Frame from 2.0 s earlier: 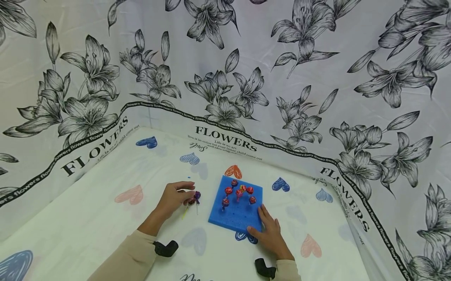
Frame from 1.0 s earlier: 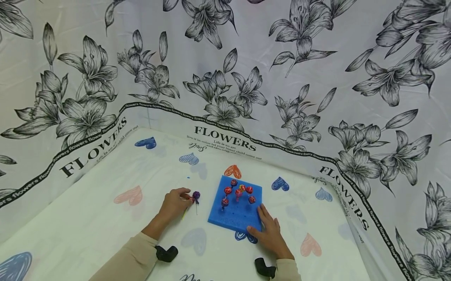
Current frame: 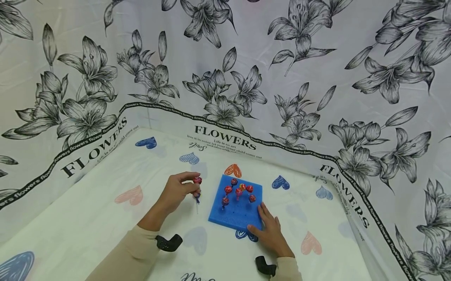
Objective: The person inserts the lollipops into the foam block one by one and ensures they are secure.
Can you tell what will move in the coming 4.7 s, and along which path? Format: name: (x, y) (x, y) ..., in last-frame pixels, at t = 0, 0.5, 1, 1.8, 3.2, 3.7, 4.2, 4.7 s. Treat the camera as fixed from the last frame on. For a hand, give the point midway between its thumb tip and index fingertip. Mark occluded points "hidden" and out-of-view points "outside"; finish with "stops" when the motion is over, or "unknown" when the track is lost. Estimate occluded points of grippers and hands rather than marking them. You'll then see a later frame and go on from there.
red lollipop: (197, 181) (221, 184) (234, 191) (235, 198) (237, 202) stops
left hand: (194, 180) (219, 184) (231, 191) (234, 199) (235, 203) (235, 205) (234, 207) (223, 192)

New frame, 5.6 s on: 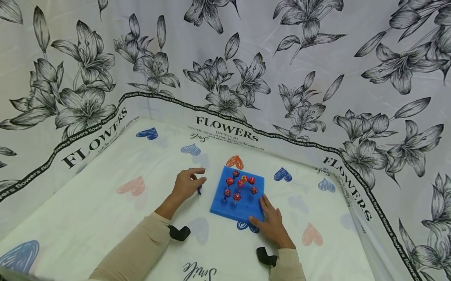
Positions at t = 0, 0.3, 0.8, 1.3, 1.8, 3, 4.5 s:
purple lollipop: (199, 187) (199, 187) (202, 185) (203, 178) (214, 174) (248, 194) (249, 201)
left hand: (200, 175) (198, 178) (199, 183) (199, 177) (211, 173) (246, 196) (247, 203)

